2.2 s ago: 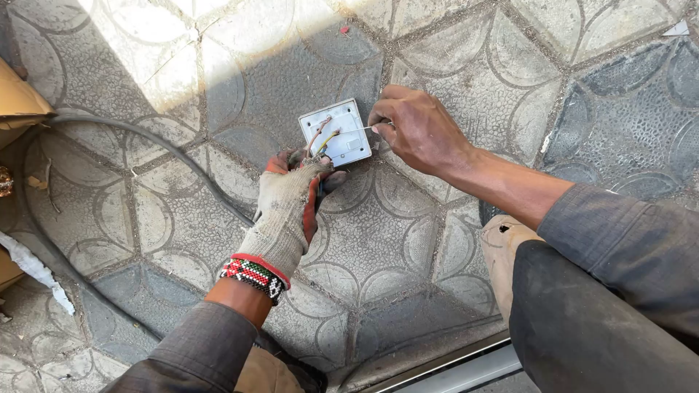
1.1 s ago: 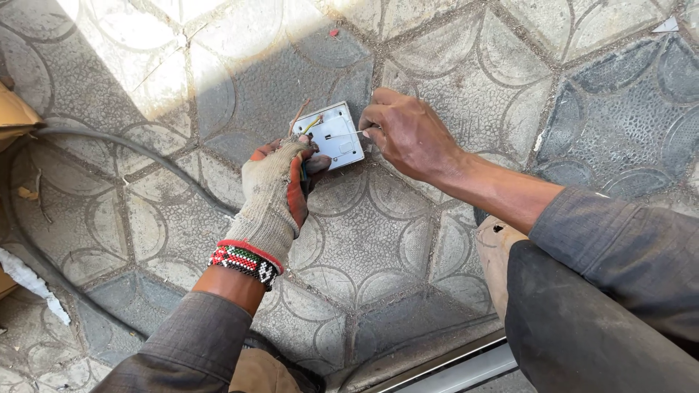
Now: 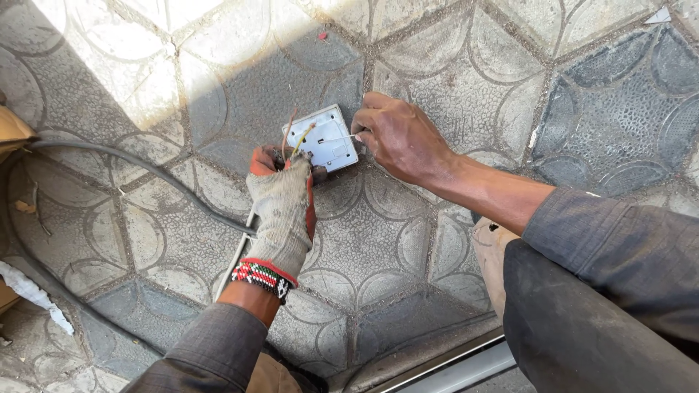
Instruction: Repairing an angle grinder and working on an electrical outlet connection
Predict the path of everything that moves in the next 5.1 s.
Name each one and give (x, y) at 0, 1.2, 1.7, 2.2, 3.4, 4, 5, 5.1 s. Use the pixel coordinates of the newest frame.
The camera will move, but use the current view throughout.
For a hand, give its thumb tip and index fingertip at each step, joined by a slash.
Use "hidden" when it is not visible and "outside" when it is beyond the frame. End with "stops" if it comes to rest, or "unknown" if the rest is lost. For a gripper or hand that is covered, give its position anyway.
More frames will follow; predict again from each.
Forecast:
thin metal pin: (343, 138) (331, 128) (306, 146) (340, 142) (345, 108) (341, 115) (343, 120) (343, 122)
grey power cord with stripped wire ends: (162, 174) (161, 162) (153, 173) (154, 166) (123, 151) (149, 153) (158, 157) (157, 156)
left hand: (300, 152)/(291, 153) (294, 164)/(297, 163) (283, 171)/(279, 166) (289, 164)/(289, 160) (243, 144)/(256, 128) (270, 133)/(271, 141) (285, 138)/(285, 139) (285, 141)/(284, 143)
right hand: (362, 132)/(359, 137) (307, 160)/(313, 159) (313, 173)/(358, 186) (329, 192)/(315, 165) (369, 105)/(356, 104) (367, 103)/(359, 113) (361, 95)/(357, 107) (359, 99)/(364, 117)

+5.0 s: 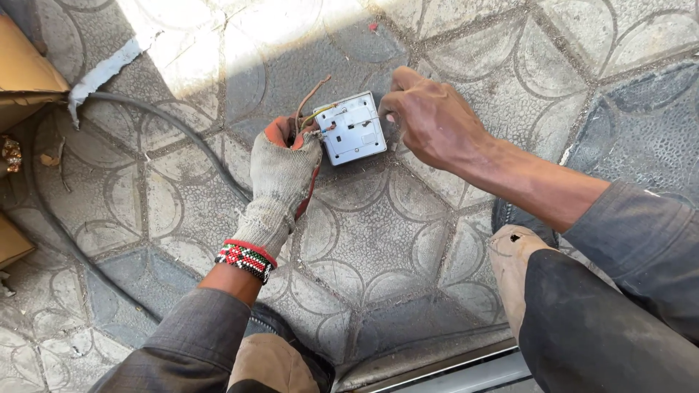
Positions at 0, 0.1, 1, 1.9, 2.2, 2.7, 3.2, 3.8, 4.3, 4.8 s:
left hand: (313, 130)/(311, 132) (312, 133)/(310, 136) (316, 123)/(311, 125) (308, 116)/(318, 117) (327, 118)/(325, 120) (321, 117)/(318, 121) (317, 127)/(314, 129) (317, 110)/(314, 118) (316, 125)/(310, 121) (314, 123)/(305, 118)
right hand: (392, 98)/(385, 109) (390, 101)/(391, 119) (402, 107)/(387, 119) (405, 105)/(383, 117) (411, 102)/(385, 117) (408, 105)/(384, 119) stops

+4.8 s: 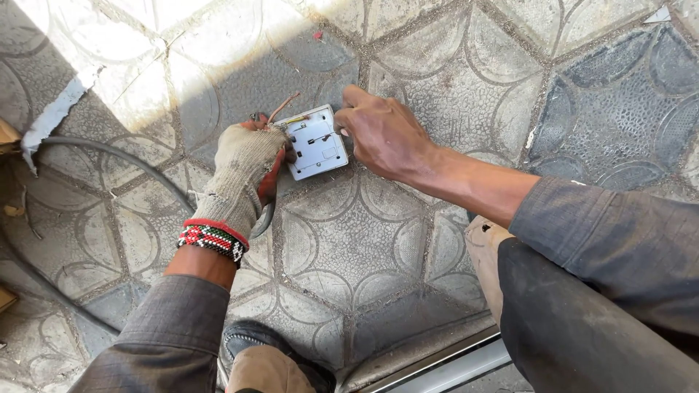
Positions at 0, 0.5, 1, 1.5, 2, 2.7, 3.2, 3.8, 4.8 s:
white square electrical socket: (315, 142) (315, 142) (315, 142) (315, 142) (315, 142) (311, 131) (310, 132) (315, 126) (315, 123)
thin metal pin: (329, 135) (331, 134) (332, 134) (328, 131) (327, 129) (326, 127) (326, 129) (329, 122) (328, 119)
grey power cord with stripped wire ends: (147, 168) (149, 167) (155, 168) (151, 165) (144, 154) (153, 150) (155, 151) (166, 144) (170, 138)
left hand: (279, 134)/(272, 129) (288, 140)/(283, 140) (279, 143)/(282, 132) (275, 129)/(282, 122) (279, 129)/(284, 127) (269, 115)/(250, 96) (261, 111)/(264, 93) (278, 123)/(284, 125) (259, 134)/(280, 111)
right hand: (365, 114)/(343, 131) (361, 111)/(345, 129) (360, 115)/(348, 131) (358, 114)/(347, 131) (350, 105)/(346, 124) (354, 117)/(349, 131) (350, 111)/(344, 129) (354, 106)/(345, 123) (358, 105)/(343, 123)

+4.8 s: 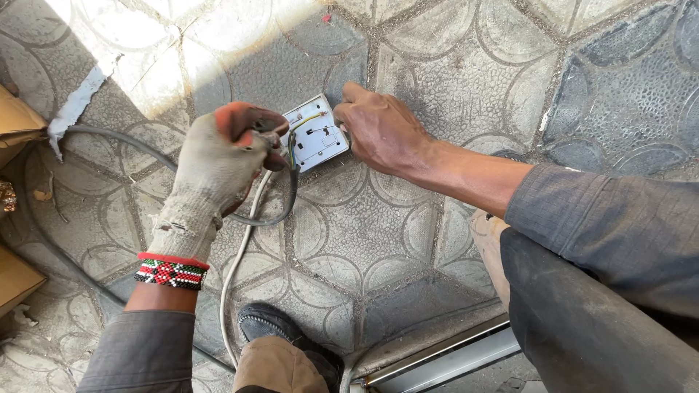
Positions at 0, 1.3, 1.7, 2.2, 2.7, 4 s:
white square electrical socket: (313, 134) (313, 136) (324, 133) (311, 141) (315, 141) (329, 161)
thin metal pin: (329, 128) (323, 131) (334, 129) (331, 130) (334, 133) (346, 87)
grey power cord with stripped wire ends: (162, 156) (166, 175) (188, 182) (184, 194) (189, 200) (161, 166)
left hand: (254, 148)/(276, 123) (290, 156)/(286, 155) (299, 165)/(295, 153) (303, 166)/(295, 155) (306, 162)/(298, 159) (323, 140)/(309, 146)
right hand: (360, 112)/(345, 131) (345, 117)/(340, 133) (350, 112)/(347, 129) (349, 107)/(345, 126) (357, 106)/(353, 130) (378, 67)/(369, 87)

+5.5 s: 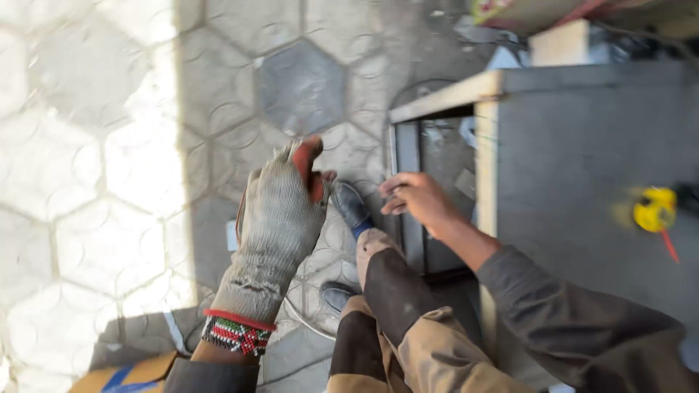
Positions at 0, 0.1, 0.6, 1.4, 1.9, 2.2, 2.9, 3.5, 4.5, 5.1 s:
grey power cord with stripped wire ends: hidden outside outside outside (601, 250) (606, 222) (617, 223) (556, 239) (494, 225) (482, 222)
green and black angle grinder: (688, 199) (688, 199) (688, 199) outside outside outside (681, 355) outside (687, 291) (688, 286)
left hand: (332, 176)/(322, 149) (357, 185)/(347, 156) (410, 212)/(419, 171) (605, 290)/(661, 252) (688, 256)/(683, 256) outside outside outside (599, 231)/(603, 231) (573, 224)/(573, 219)
right hand: (399, 190)/(385, 189) (395, 188)/(381, 182) outside/(649, 187) outside outside outside (671, 355)/(651, 331) outside/(670, 304) (635, 263)/(612, 263) (633, 260)/(606, 266)

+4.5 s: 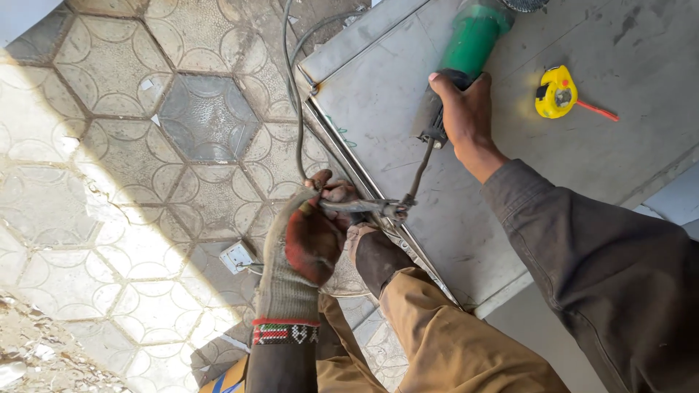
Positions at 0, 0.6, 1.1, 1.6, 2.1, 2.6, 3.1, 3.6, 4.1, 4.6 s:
grey power cord with stripped wire ends: (341, 205) (346, 203) (352, 195) (378, 161) (378, 158) (368, 131) stops
green and black angle grinder: (466, 60) (458, 61) (427, 58) stops
left hand: (313, 185)/(321, 175) (320, 184)/(331, 166) (309, 175)/(322, 163) (379, 179)/(344, 126) (345, 165)/(347, 130) (347, 170)/(345, 173) (348, 161)/(348, 154) (353, 157)/(356, 158) (357, 156)/(366, 156) (366, 159)/(369, 157)
right hand: (440, 78)/(453, 82) (441, 75)/(464, 80) (402, 186)/(396, 181) (416, 166)/(405, 165) (412, 160)/(405, 166) (412, 150)/(403, 158) (404, 151)/(397, 157) (399, 152)/(392, 158) (404, 155)/(397, 161) (406, 152)/(398, 160)

